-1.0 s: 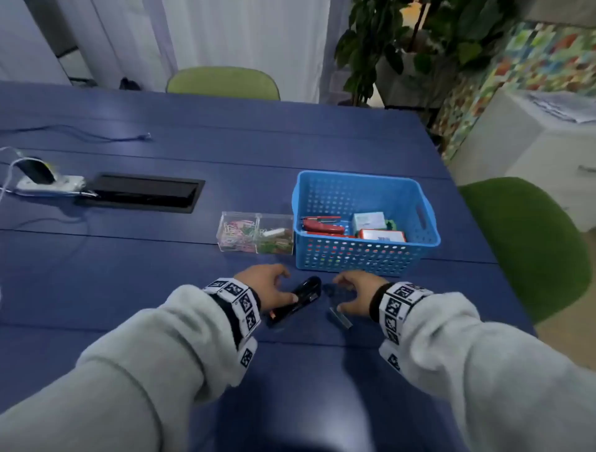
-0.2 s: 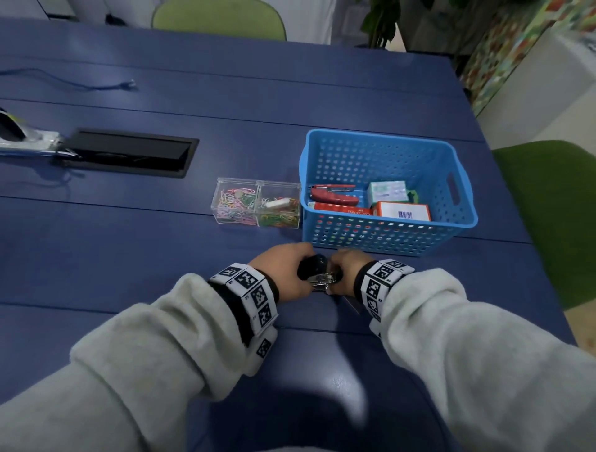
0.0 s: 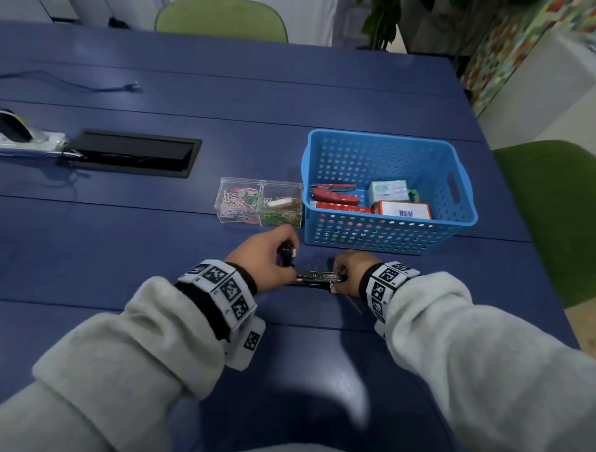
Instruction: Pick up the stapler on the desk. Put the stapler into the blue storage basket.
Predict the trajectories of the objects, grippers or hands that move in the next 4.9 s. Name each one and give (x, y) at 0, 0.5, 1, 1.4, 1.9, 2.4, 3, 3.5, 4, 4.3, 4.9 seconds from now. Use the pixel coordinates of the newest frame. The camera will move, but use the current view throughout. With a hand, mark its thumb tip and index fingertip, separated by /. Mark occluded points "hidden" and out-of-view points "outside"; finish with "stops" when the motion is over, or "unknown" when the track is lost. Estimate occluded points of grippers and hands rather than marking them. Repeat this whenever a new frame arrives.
black stapler: (307, 274) (290, 277) (307, 280) (308, 283) (300, 282) (298, 282) (298, 280) (292, 273) (315, 264) (322, 270) (320, 269)
silver strip of staples: (355, 304) (355, 304) (349, 295) (358, 295) (318, 276) (317, 278) (319, 278) (324, 269) hidden hidden hidden
left hand: (292, 271)/(294, 254) (245, 281)/(240, 270) (276, 286)/(297, 268) (276, 286)/(298, 268) (274, 285)/(298, 269) (274, 284)/(298, 270) (265, 289)/(282, 259) (253, 281)/(254, 266) (302, 273)/(298, 253) (321, 282)/(322, 257) (303, 284)/(308, 259)
right hand: (330, 290)/(336, 274) (330, 289)/(335, 272) (348, 306)/(359, 294) (362, 303)/(368, 301) (324, 277)/(323, 275) (319, 281)/(316, 277) (326, 287)/(327, 279) (331, 275)/(333, 269) (321, 275)/(328, 261) (315, 253)/(325, 264) (335, 262)/(327, 259)

